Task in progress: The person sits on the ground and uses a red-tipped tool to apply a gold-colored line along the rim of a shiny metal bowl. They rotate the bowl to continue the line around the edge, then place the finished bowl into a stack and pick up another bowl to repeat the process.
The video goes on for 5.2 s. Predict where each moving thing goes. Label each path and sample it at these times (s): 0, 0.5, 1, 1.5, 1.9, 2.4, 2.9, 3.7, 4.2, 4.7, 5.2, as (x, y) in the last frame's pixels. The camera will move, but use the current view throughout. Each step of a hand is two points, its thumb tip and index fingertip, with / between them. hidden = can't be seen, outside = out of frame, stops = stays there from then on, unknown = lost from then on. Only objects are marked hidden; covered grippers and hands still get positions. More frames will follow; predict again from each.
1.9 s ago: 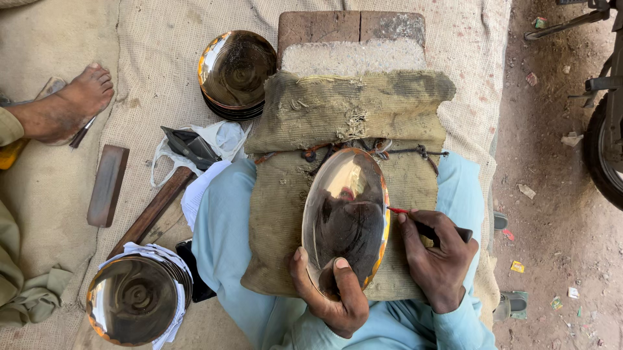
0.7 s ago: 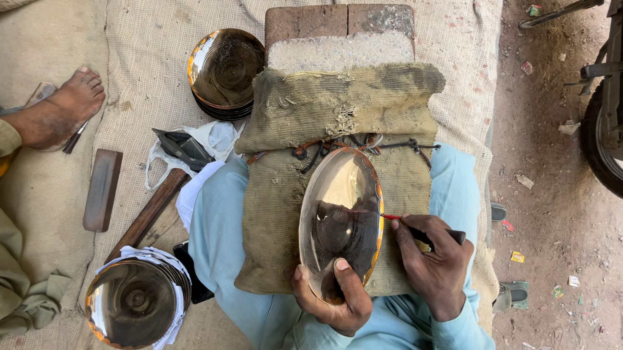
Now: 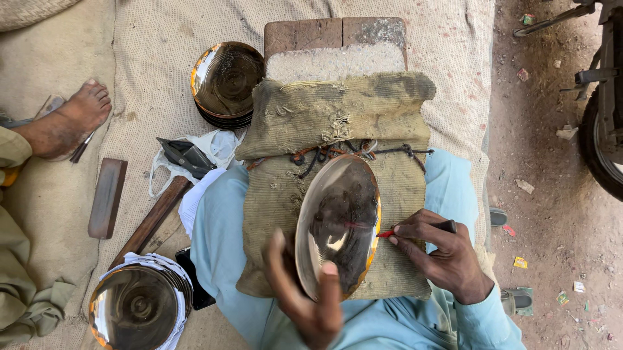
shiny metal bowl: (338, 227) (333, 219) stops
red-tipped tool with dark handle: (417, 229) (416, 213) (411, 204) (413, 204) (413, 215) (412, 215) (413, 227) (410, 225) (418, 211) (413, 204) (418, 210)
left hand: (326, 263)/(281, 229) (318, 254)/(286, 219) (316, 252)/(283, 217) (317, 256)/(282, 224) (325, 261)/(285, 239) (324, 259)/(284, 237) (330, 262)/(290, 250) (326, 260)/(280, 247) (319, 257)/(283, 226) (317, 254)/(282, 222) (320, 257)/(280, 232)
right hand: (397, 244)/(396, 233) (390, 211)/(401, 207) (386, 201)/(393, 199) (394, 217)/(396, 208) (388, 213)/(394, 210) (393, 226)/(392, 217) (389, 225)/(398, 221) (391, 236)/(391, 225) (392, 208)/(404, 204) (390, 205)/(394, 198) (393, 210)/(400, 209)

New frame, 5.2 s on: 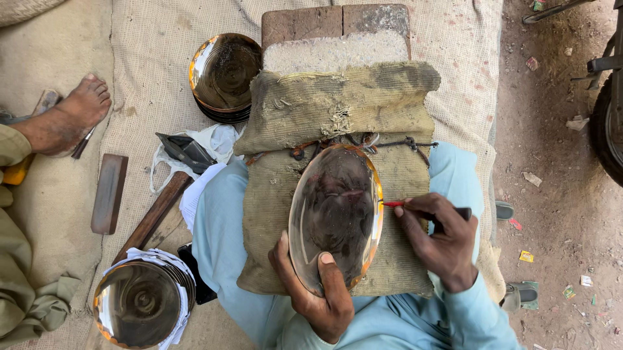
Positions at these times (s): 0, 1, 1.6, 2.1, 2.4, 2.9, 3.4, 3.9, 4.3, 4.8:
red-tipped tool with dark handle: (425, 208) (427, 217) (420, 219) (422, 231) (420, 230) (421, 232) (428, 216) (424, 209) (423, 210) (424, 217)
left hand: (323, 257)/(282, 232) (329, 259)/(283, 243) (330, 260)/(284, 246) (331, 260)/(286, 249) (331, 260)/(286, 250) (332, 261)/(283, 251) (324, 258)/(288, 223) (323, 258)/(287, 223) (323, 257)/(287, 224) (327, 260)/(287, 235)
right hand: (399, 208)/(406, 207) (401, 216)/(408, 211) (397, 224)/(400, 218) (395, 229)/(406, 226) (395, 229)/(400, 226) (398, 242)/(400, 233) (401, 214)/(411, 208) (398, 206)/(406, 202) (407, 223)/(403, 211) (398, 215)/(405, 212)

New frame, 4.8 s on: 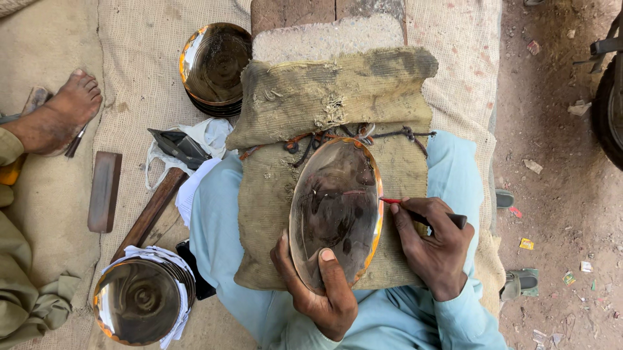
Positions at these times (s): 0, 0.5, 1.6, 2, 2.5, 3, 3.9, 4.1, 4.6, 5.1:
red-tipped tool with dark handle: (423, 210) (422, 213) (424, 218) (425, 216) (430, 218) (435, 218) (434, 211) (433, 212) (433, 222) (432, 223)
left hand: (324, 255)/(283, 231) (324, 254)/(283, 230) (337, 256)/(293, 249) (336, 255)/(294, 249) (336, 254)/(294, 247) (316, 243)/(279, 204) (332, 250)/(291, 222) (332, 249)/(291, 221) (338, 251)/(297, 234) (338, 253)/(297, 236)
right hand: (397, 208)/(404, 205) (400, 224)/(398, 213) (398, 218)/(403, 215) (401, 226)/(403, 215) (402, 224)/(409, 215) (409, 223)/(415, 214) (405, 210)/(410, 204) (406, 218)/(408, 213) (406, 221)/(416, 214) (403, 221)/(409, 215)

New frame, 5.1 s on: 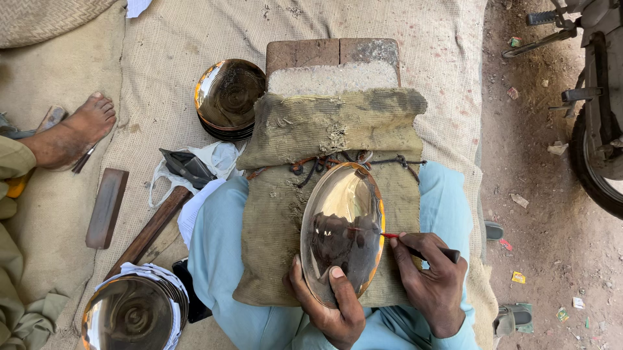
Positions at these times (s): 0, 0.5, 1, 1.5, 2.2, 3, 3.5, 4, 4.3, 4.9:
red-tipped tool with dark handle: (421, 245) (418, 245) (417, 243) (423, 236) (414, 229) (417, 241) (417, 238) (423, 246) (419, 253) (416, 252)
left hand: (335, 273)/(297, 255) (334, 273)/(295, 257) (326, 265)/(291, 227) (318, 254)/(287, 211) (318, 257)/(287, 217) (328, 272)/(284, 253) (328, 271)/(287, 250) stops
right hand: (394, 243)/(399, 238) (396, 256)/(396, 244) (396, 253)/(396, 244) (398, 236)/(406, 228) (390, 229)/(394, 223) (392, 239)/(400, 234) (393, 239)/(398, 232) (399, 245)/(403, 241) (394, 249)/(399, 246) (394, 259)/(395, 250)

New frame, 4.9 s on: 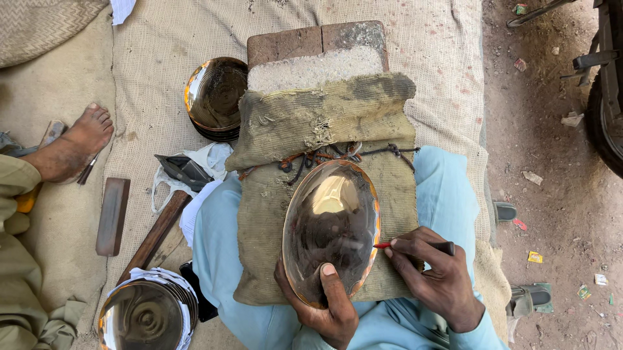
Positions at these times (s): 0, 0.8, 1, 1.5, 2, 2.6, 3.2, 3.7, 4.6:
shiny metal bowl: (331, 233) (323, 226) (323, 225) (322, 224) (322, 223) (321, 223) (334, 219) (331, 215) (334, 213)
red-tipped tool with dark handle: (415, 247) (414, 220) (409, 212) (404, 209) (410, 225) (406, 225) (429, 182) (396, 157) (396, 153)
left hand: (326, 269)/(284, 252) (313, 262)/(274, 236) (314, 261)/(270, 239) (312, 261)/(267, 238) (314, 260)/(270, 239) (314, 260)/(269, 239) (305, 255)/(275, 239) (269, 251)/(265, 211) (273, 240)/(274, 219)
right hand: (392, 255)/(392, 246) (388, 218)/(399, 213) (383, 211)/(391, 207) (386, 219)/(384, 210) (384, 222)/(391, 222) (387, 235)/(385, 227) (404, 192)/(408, 184) (385, 180)/(374, 165) (382, 175)/(376, 166)

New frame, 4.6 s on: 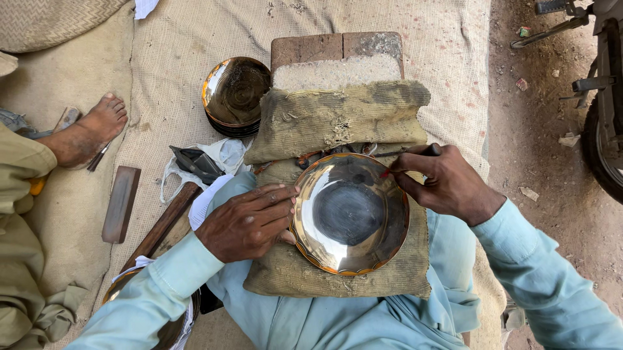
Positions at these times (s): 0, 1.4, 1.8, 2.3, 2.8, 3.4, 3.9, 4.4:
shiny metal bowl: (349, 214) (358, 214) (358, 215) (361, 217) stops
red-tipped tool with dark handle: (411, 161) (440, 189) (439, 197) (442, 189) (438, 183) (444, 190) (447, 193) (443, 181)
left hand: (289, 236)/(291, 217) (346, 281)/(319, 265) (318, 246)/(310, 226) (318, 258)/(304, 248) (310, 252)/(304, 225) (319, 254)/(303, 238) (332, 263)/(312, 251) (312, 254)/(312, 219)
right hand: (396, 181)/(391, 172) (422, 199)/(417, 191) (420, 206)/(416, 196) (423, 199)/(420, 192) (421, 195)/(417, 186) (425, 198)/(420, 188) (426, 202)/(424, 193) (421, 189)/(422, 182)

